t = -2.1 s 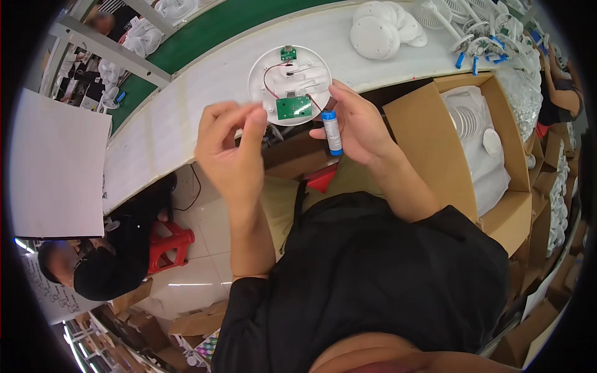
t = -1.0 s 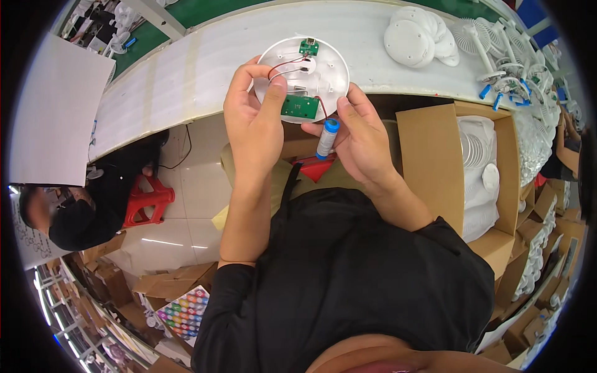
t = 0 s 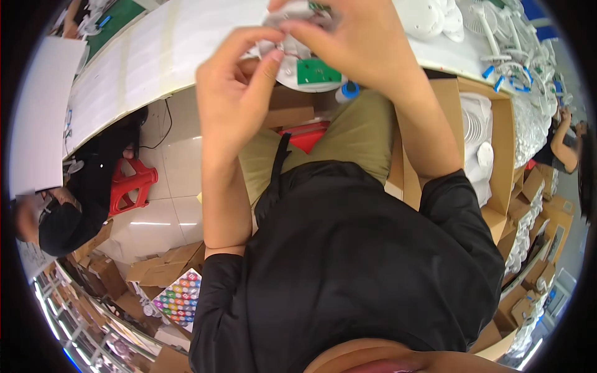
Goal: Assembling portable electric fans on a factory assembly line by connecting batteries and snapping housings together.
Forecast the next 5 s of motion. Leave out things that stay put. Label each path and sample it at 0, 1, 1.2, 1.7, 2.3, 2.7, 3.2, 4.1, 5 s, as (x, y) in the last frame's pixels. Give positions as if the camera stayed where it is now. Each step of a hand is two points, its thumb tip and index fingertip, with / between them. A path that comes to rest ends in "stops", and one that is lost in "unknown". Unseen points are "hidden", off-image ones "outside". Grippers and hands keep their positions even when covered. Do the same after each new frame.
white portable fan: (303, 51) (321, 21) (333, 24) (337, 31) (301, 40) (285, 42) (282, 48) (301, 35) (302, 57)
blue cylindrical battery: (347, 92) (345, 40) (345, 35) (335, 39) (302, 42) (284, 43) (280, 52) hidden hidden
round white base cover: (418, 17) (418, 17) (418, 17) (418, 17) (418, 17) (391, 6) (365, 18) (310, 68) (313, 91)
left hand: (273, 61)/(277, 38) (280, 50)/(283, 15) (296, 55)/(306, 23) (302, 63)/(311, 35) (267, 60)/(272, 36) (245, 54)/(248, 35) (241, 62)/(230, 39) (268, 97)/(250, 65) (282, 116)/(263, 79)
right hand: (298, 25)/(284, 11) (364, 51)/(368, 21) (363, 43)/(372, 22) (359, 37)/(363, 20) (369, 35)/(366, 8) (384, 17)/outside (370, 34)/(383, 9) (332, 75)/(345, 33) (326, 98)/(329, 53)

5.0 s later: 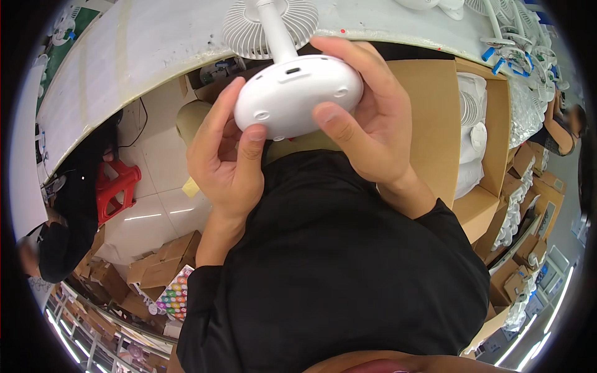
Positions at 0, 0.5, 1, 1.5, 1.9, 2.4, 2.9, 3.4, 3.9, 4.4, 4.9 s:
white portable fan: (283, 51) (316, 7) (327, 1) (290, 32) (303, 81) (284, 115) (300, 128) (313, 145) (318, 138) (305, 144) (313, 123)
round white base cover: (298, 101) (335, 59) (356, 51) (285, 97) (247, 157) (233, 208) (226, 222) (240, 258) (228, 251) (228, 252) (227, 213)
left hand: (261, 128)/(235, 80) (143, 150)/(178, 40) (138, 244)/(94, 211) (210, 73)/(245, 60) (175, 95)/(216, 91) (172, 155)/(208, 140) (134, 176)/(191, 152) (126, 211)/(206, 187) (125, 191)/(202, 170) (162, 221)/(234, 202) (156, 161)/(217, 150)
right hand: (316, 106)/(319, 48) (369, 44)/(372, 15) (398, 30)/(390, 9) (302, 81)/(316, 53) (292, 139)/(262, 89) (256, 180)/(215, 115) (258, 204)/(228, 113) (263, 222)/(224, 123) (272, 230)/(229, 118) (268, 233)/(222, 123) (261, 206)/(232, 106)

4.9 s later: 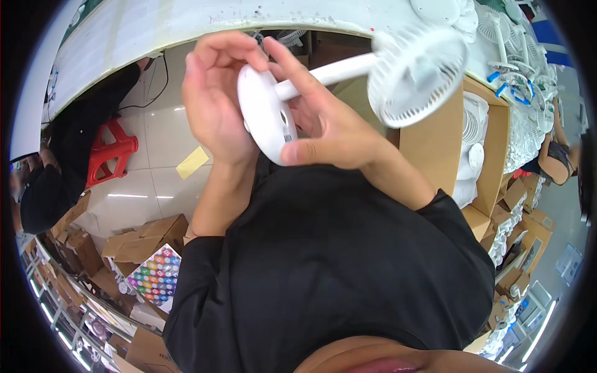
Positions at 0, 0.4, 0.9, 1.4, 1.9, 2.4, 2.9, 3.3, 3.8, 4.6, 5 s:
white portable fan: (350, 68) (354, 74) (323, 95) (327, 81) (364, 60) (358, 58) (350, 80) (338, 44) (318, 38) (326, 61) outside
round white base cover: (256, 117) (254, 159) (226, 168) (186, 144) (251, 110) (248, 112) (154, 118) (52, 156) (175, 89) (200, 122) (259, 37)
left hand: (189, 59)/(256, 66) (184, 103)/(268, 84) (161, 135)/(261, 73) (137, 110)/(175, 42) (143, 111)/(162, 37) (143, 98)/(157, 30) (193, 64)/(239, 18) (218, 55)/(247, 16) (154, 95)/(126, 44) (160, 118)/(220, 68) (195, 19)/(210, 16)
right hand: (276, 148)/(266, 53) (288, 184)/(261, 52) (291, 199)/(261, 71) (306, 192)/(302, 35) (341, 163)/(333, 12) (341, 135)/(313, 24) (290, 183)/(277, 41) (274, 169)/outside (293, 134)/(245, 68) (291, 147)/(260, 70) (270, 82)/(262, 40)

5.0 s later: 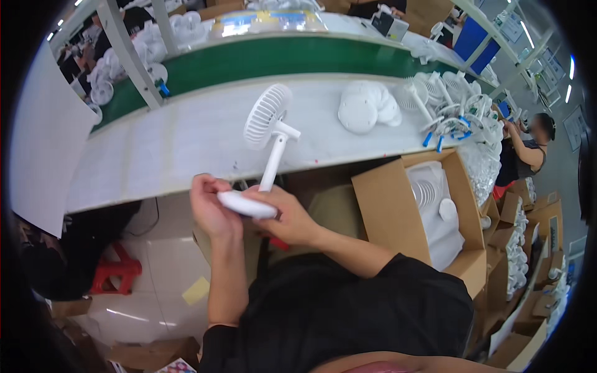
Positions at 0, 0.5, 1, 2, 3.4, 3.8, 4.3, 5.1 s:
white portable fan: (273, 159) (267, 58) (269, 30) stops
round white base cover: (246, 207) (260, 71) (272, 31) stops
white portable fan: (156, 76) (156, 76) (156, 76) (148, 69) (226, 54) (232, 43) (255, 31) (251, 35)
blue cylindrical battery: (163, 90) (163, 90) (163, 90) (151, 98) (244, 92) (254, 82) (259, 78) (255, 85)
left hand: (200, 180)/(209, 178) (221, 144)/(223, 141) (215, 153)/(220, 150) (156, 58)/(151, 52) (216, 37)/(219, 33) (203, 25)/(203, 26) (258, 30)/(240, 23) (253, 34)/(248, 33)
right hand: (259, 222)/(248, 193) (271, 75)/(271, 61) (238, 81)/(233, 79) (226, 74)/(221, 73) (236, 39)/(233, 39) (241, 23)/(236, 24) (267, 16)/(265, 14) (263, 22)/(262, 17)

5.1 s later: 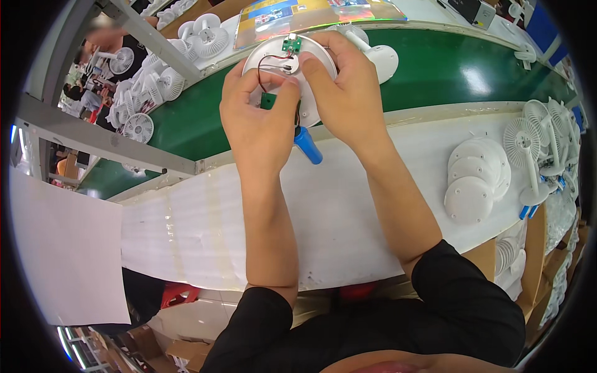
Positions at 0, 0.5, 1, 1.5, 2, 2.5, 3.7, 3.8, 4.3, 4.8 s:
white portable fan: (290, 76) (275, 90) (306, 94) (333, 106) (322, 96) (288, 54) (319, 61) (317, 62) (304, 64) (277, 64)
blue cylindrical battery: (308, 145) (307, 152) (337, 164) (352, 166) (356, 143) (347, 75) (314, 56) (313, 57) (304, 56) (270, 49)
left hand: (292, 86)/(284, 83) (255, 88)/(258, 78) (278, 85)/(274, 64) (297, 91)/(301, 76) (291, 104)/(295, 91) (260, 72)/(261, 61) (287, 72)/(292, 45) (285, 73)/(290, 48) (275, 72)/(274, 55) (239, 69)/(240, 57)
right hand: (307, 61)/(304, 45) (281, 70)/(274, 57) (303, 64)/(300, 55) (323, 79)/(324, 74) (324, 44)/(317, 39) (348, 56)/(350, 72) (344, 48)/(336, 35) (340, 51)/(332, 39) (334, 51)/(323, 45) (319, 52)/(323, 52)

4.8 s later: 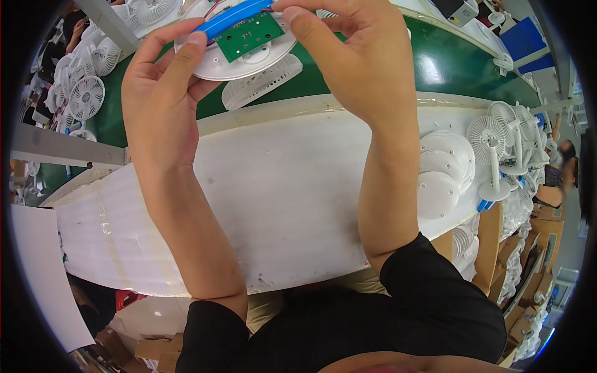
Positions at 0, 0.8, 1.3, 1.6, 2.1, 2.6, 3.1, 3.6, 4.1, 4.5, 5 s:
white portable fan: (240, 33) (249, 48) (231, 48) (209, 42) (168, 60) (213, 28) (238, 22) (215, 46) (256, 48) (268, 56) outside
blue cylindrical battery: (235, 16) (236, 30) (217, 27) (191, 29) (157, 45) (210, 20) (232, 16) (214, 46) hidden hidden hidden
round white base cover: (437, 195) (437, 195) (437, 195) (437, 195) (437, 195) (437, 195) (394, 179) (160, 70) (186, 53) (180, 53) hidden
left hand: (196, 36)/(199, 23) (178, 53)/(194, 29) (142, 67)/(166, 37) (120, 76)/(140, 46) (115, 64)/(132, 50) (174, 23)/(184, 16) (198, 16)/(210, 8) (198, 51)/(214, 29) (217, 52)/(228, 16) (231, 55)/(241, 19) (139, 73)/outside
right hand: (289, 23)/(293, 23) (312, 13)/(311, 44) (309, 30)/(296, 18) outside/(296, 46) (215, 5)/(233, 24) (412, 157)/(425, 145) (401, 185)/(416, 154) (306, 49)/(329, 14) (303, 30)/(313, 14) (294, 43)/(314, 16) (190, 49)/outside

